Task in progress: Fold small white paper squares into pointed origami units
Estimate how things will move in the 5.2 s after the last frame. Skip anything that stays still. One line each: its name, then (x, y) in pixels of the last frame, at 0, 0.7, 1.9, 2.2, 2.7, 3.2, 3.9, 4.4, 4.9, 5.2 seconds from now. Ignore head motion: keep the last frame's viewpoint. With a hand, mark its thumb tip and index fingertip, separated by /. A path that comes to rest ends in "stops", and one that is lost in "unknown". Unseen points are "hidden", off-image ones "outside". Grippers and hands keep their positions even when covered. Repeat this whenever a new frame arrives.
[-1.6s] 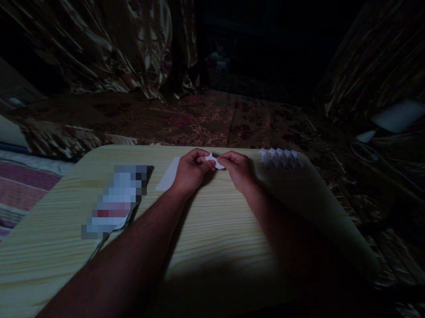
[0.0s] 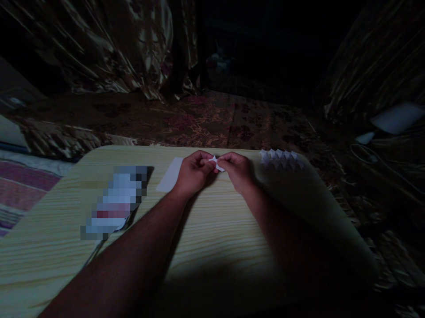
left hand: (219, 162)/(214, 160) (218, 163)/(215, 161) (214, 161)/(213, 157) (217, 164)/(213, 152) (218, 166)/(214, 157) (217, 166)/(214, 157) (212, 162)/(206, 153) (214, 162)/(208, 153) (212, 162)/(205, 153) (212, 160)/(204, 152)

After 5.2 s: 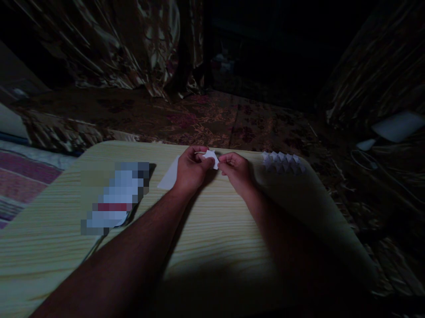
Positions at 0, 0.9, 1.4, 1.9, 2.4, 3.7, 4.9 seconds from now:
small white folded paper origami unit: (212, 158) (219, 162) (220, 164) (218, 167) (219, 167) (219, 168) (216, 171)
left hand: (215, 160)/(207, 151) (221, 164)/(218, 155) (219, 164)/(219, 157) (217, 164)/(217, 159) (216, 164)/(217, 158) (217, 164)/(216, 160) (218, 162)/(214, 162)

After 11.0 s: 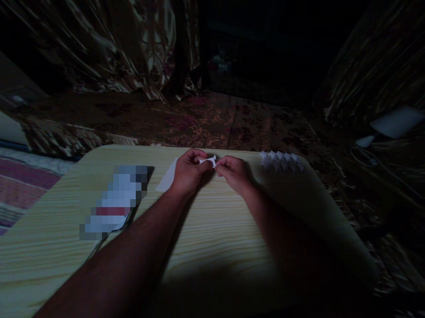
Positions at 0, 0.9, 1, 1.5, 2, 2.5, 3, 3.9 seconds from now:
left hand: (213, 163)/(207, 158) (215, 164)/(209, 159) (215, 164)/(209, 159) (218, 166)/(213, 160) (217, 166)/(213, 162) (218, 167)/(215, 163) (217, 167)/(214, 164) (216, 166)/(210, 152)
right hand: (217, 167)/(216, 168) (218, 168)/(218, 169) (218, 167)/(218, 167) (218, 165)/(218, 166) (218, 165)/(219, 165) (219, 165)/(219, 165) (219, 166)/(220, 166) (222, 160)/(222, 161)

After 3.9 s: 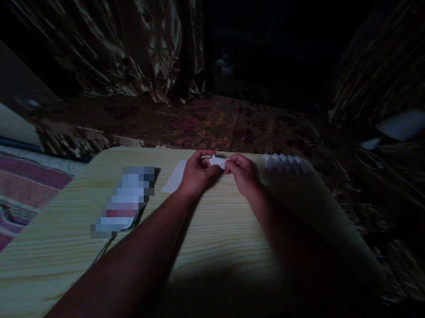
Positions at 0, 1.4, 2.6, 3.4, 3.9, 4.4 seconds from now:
small white folded paper origami unit: (217, 162) (216, 159) (213, 162) (241, 152) (255, 155) (256, 155)
left hand: (221, 168)/(215, 154) (213, 161)/(211, 158) (202, 156)/(211, 156) (224, 169)/(224, 168) stops
right hand: (226, 162)/(227, 162) (222, 166)/(225, 163) (220, 170)/(222, 165) (244, 157)/(247, 156) (256, 158)/(260, 156) (257, 159)/(261, 157)

